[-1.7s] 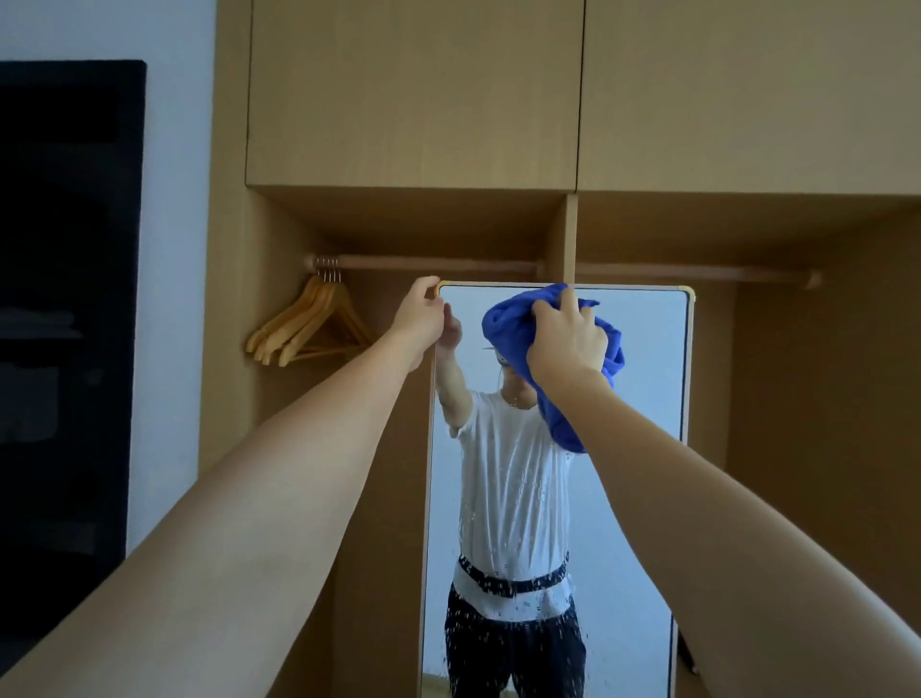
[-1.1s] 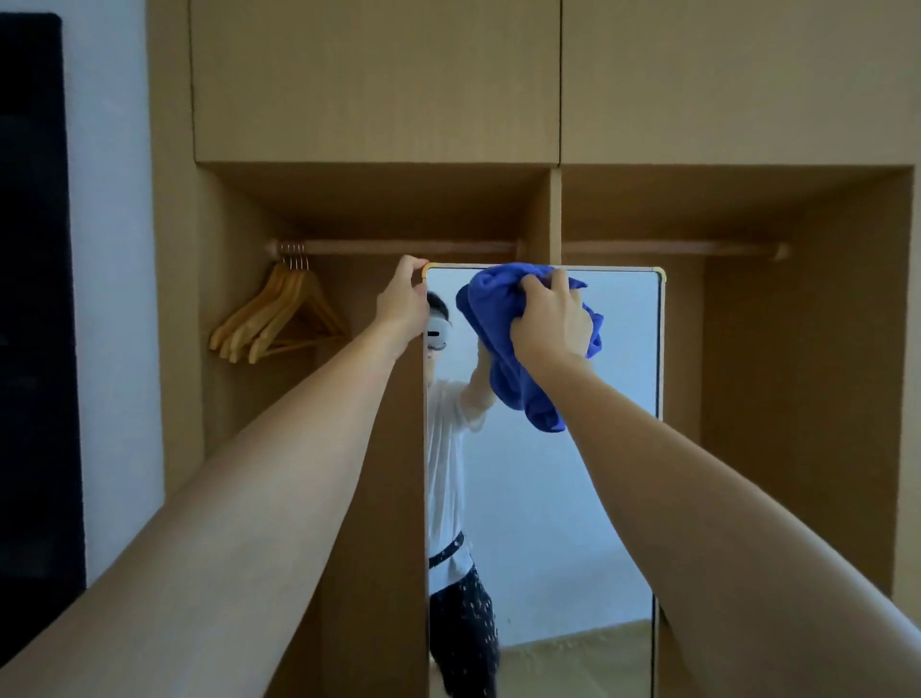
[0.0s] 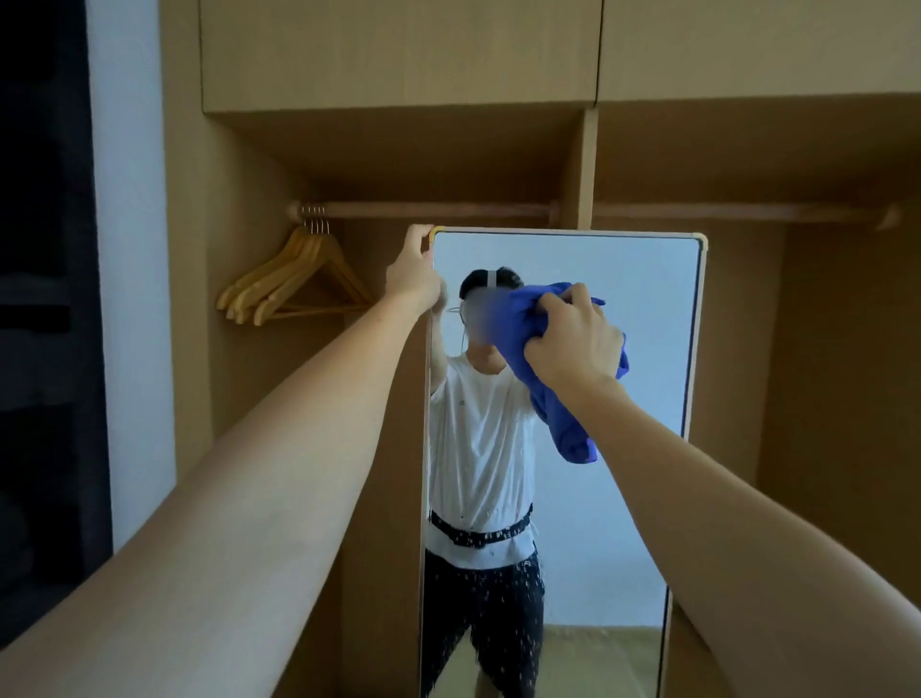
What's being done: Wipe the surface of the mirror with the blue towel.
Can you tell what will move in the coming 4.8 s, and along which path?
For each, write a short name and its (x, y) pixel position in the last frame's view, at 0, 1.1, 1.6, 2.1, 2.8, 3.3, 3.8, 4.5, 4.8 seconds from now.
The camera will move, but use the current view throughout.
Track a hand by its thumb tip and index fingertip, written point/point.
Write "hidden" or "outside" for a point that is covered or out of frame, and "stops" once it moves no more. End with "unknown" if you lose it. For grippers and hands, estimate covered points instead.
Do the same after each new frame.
blue towel: (558, 363) (583, 355) (584, 351) (595, 356) (614, 313) (621, 331) (624, 339) (663, 311) (649, 354)
left hand: (424, 252)/(428, 229) (424, 264)/(422, 230) (484, 254)/(510, 217) (498, 254)/(520, 220) (509, 251)/(521, 228) (526, 246)/(534, 219) (535, 246)/(537, 224) stops
right hand: (554, 334)/(547, 316) (587, 323)/(582, 304) (579, 318)/(580, 300) (587, 325)/(591, 306) (618, 284)/(618, 260) (626, 301)/(622, 283) (628, 307)/(627, 289) (666, 290)/(668, 258) (652, 322)/(657, 292)

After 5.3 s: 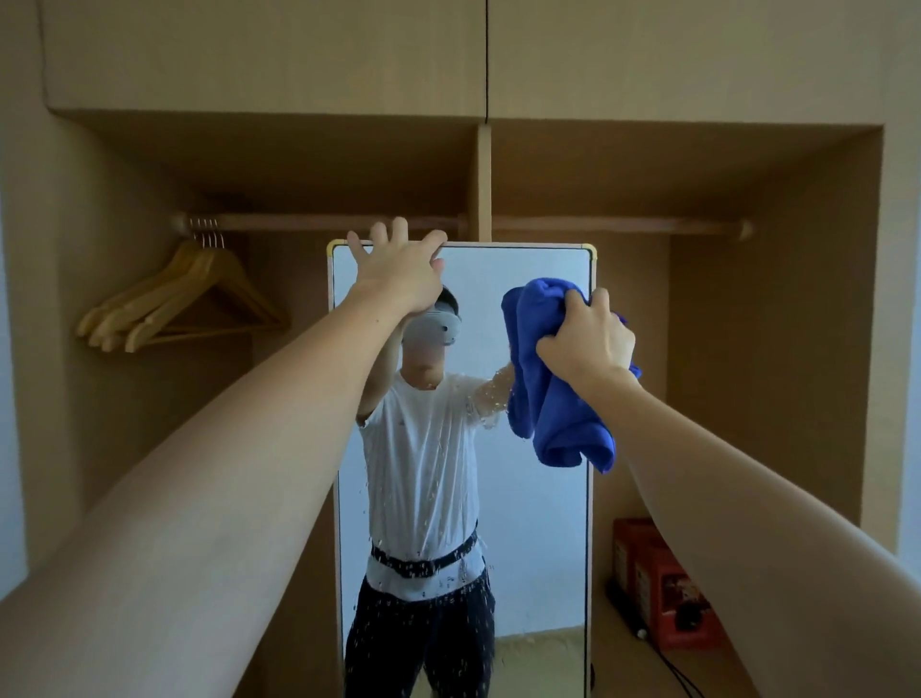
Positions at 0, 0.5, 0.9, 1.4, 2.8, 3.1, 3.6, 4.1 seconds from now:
blue towel: (564, 371) (535, 371) (501, 338) (461, 333) (406, 425) (387, 364) (407, 444) (398, 390)
left hand: (437, 258)/(439, 235) (432, 255)/(437, 232) (407, 251)/(417, 231) (337, 244)/(353, 232) (320, 353)/(336, 349) (325, 361)/(347, 362) (309, 432)/(338, 419) (341, 404)/(353, 406)
right hand: (560, 337)/(567, 311) (530, 344)/(535, 315) (497, 310)/(504, 284) (454, 305)/(460, 276) (387, 399)/(386, 373) (379, 343)/(378, 307) (391, 420)/(391, 387) (386, 368)/(385, 337)

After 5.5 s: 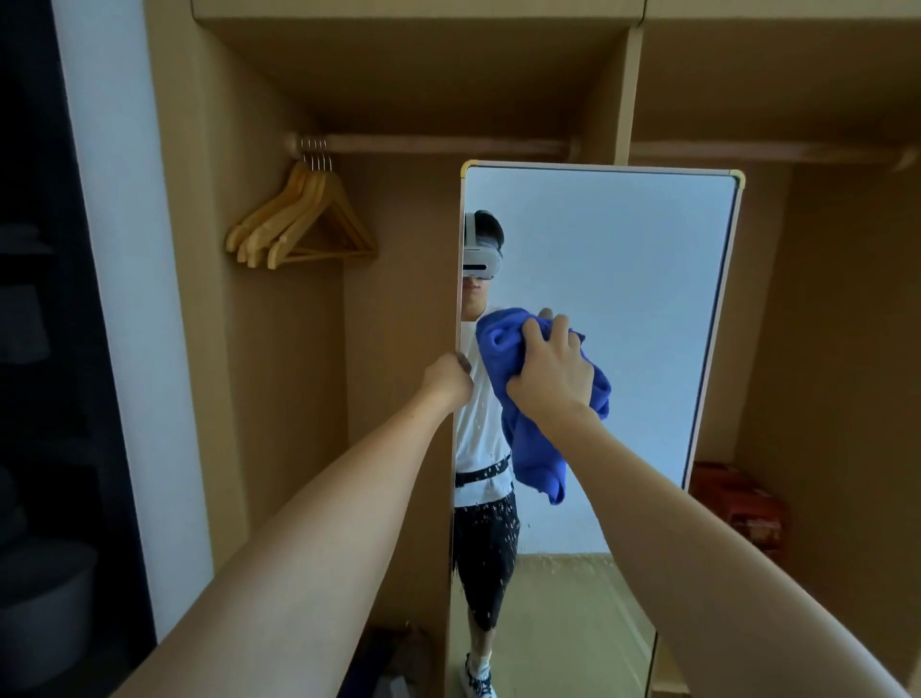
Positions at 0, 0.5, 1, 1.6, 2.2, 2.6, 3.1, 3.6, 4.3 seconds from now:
blue towel: (540, 396) (563, 402) (594, 390) (594, 414) (620, 441) (648, 388) (663, 401) (684, 392) (697, 358)
right hand: (527, 374)/(527, 338) (548, 383)/(552, 345) (574, 368)/(581, 331) (578, 393)/(591, 356) (601, 420)/(613, 383) (640, 360)/(653, 328) (658, 375)/(669, 341) (679, 363)/(686, 332) (691, 327)/(701, 294)

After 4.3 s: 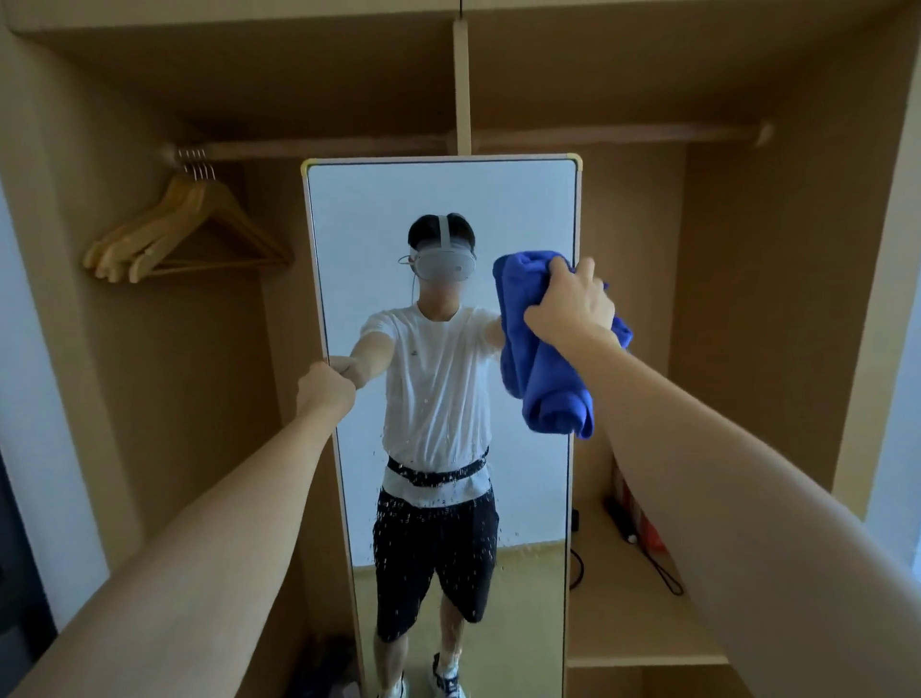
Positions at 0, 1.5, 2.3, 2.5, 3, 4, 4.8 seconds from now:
blue towel: (555, 340) (550, 448) (511, 416) (495, 470) (457, 431) (381, 414) (382, 494)
left hand: (332, 390)/(334, 373) (327, 394)/(324, 379) (327, 397)/(331, 378) (327, 395)/(332, 381) (333, 390)/(338, 384) (329, 407)/(342, 404) (342, 427)/(355, 423)
right hand: (544, 310)/(554, 277) (540, 418)/(543, 389) (507, 388)/(507, 367) (485, 441)/(485, 415) (446, 406)/(452, 378) (374, 382)/(381, 353) (362, 462)/(368, 440)

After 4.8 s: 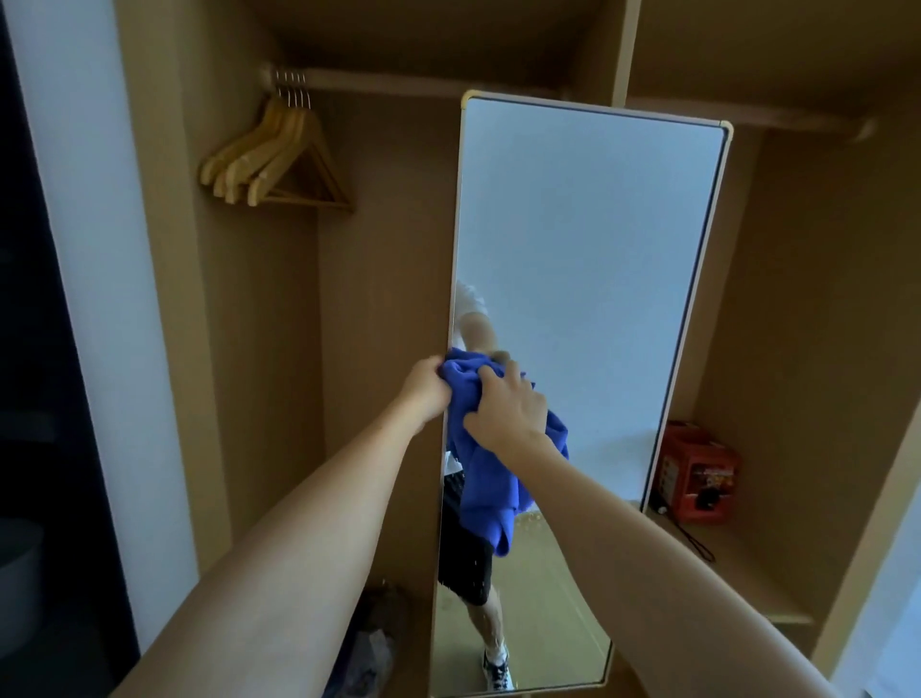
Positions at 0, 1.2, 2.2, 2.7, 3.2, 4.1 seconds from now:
blue towel: (498, 442) (508, 429) (546, 321) (562, 355) (574, 443) (607, 347)
left hand: (458, 374)/(465, 372) (446, 390)/(457, 392) (445, 381)/(444, 377) (452, 367)/(451, 385) (446, 379)/(443, 377) (447, 375)/(447, 382)
right hand: (480, 410)/(483, 389) (486, 397)/(487, 376) (536, 280)/(544, 253) (559, 317)/(566, 288) (563, 410)/(562, 389) (609, 312)/(618, 286)

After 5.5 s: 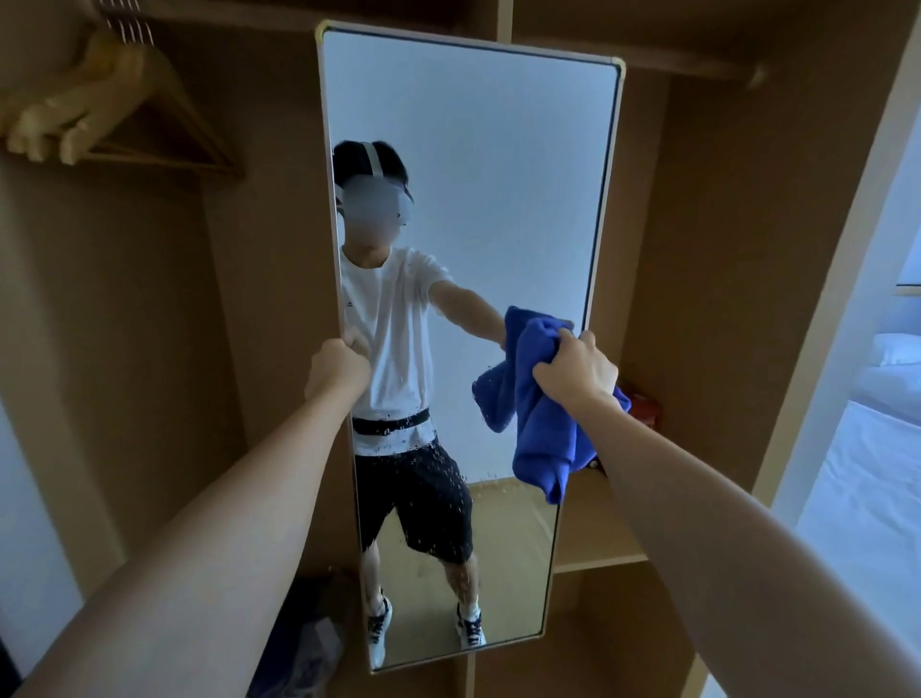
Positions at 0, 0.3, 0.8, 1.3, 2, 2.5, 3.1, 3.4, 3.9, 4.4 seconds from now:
blue towel: (547, 399) (562, 342) (541, 364) (528, 387) (489, 423) (482, 428) (468, 456) (433, 394) (425, 395) (403, 402)
left hand: (343, 365)/(355, 349) (347, 357)/(350, 355) (348, 359)/(345, 357) (347, 356)/(345, 357) (343, 366)/(355, 361) (343, 370)/(360, 362) (345, 372)/(362, 367) (355, 362)/(352, 364) (354, 360)/(357, 369) (346, 412)/(363, 411)
right hand: (548, 365)/(555, 341) (574, 309)/(579, 293) (558, 330)/(563, 312) (541, 349)/(541, 330) (489, 388)/(490, 366) (473, 391)/(472, 369) (450, 420)/(443, 408) (425, 351)/(425, 338) (409, 359)/(407, 348) (386, 363)/(384, 351)

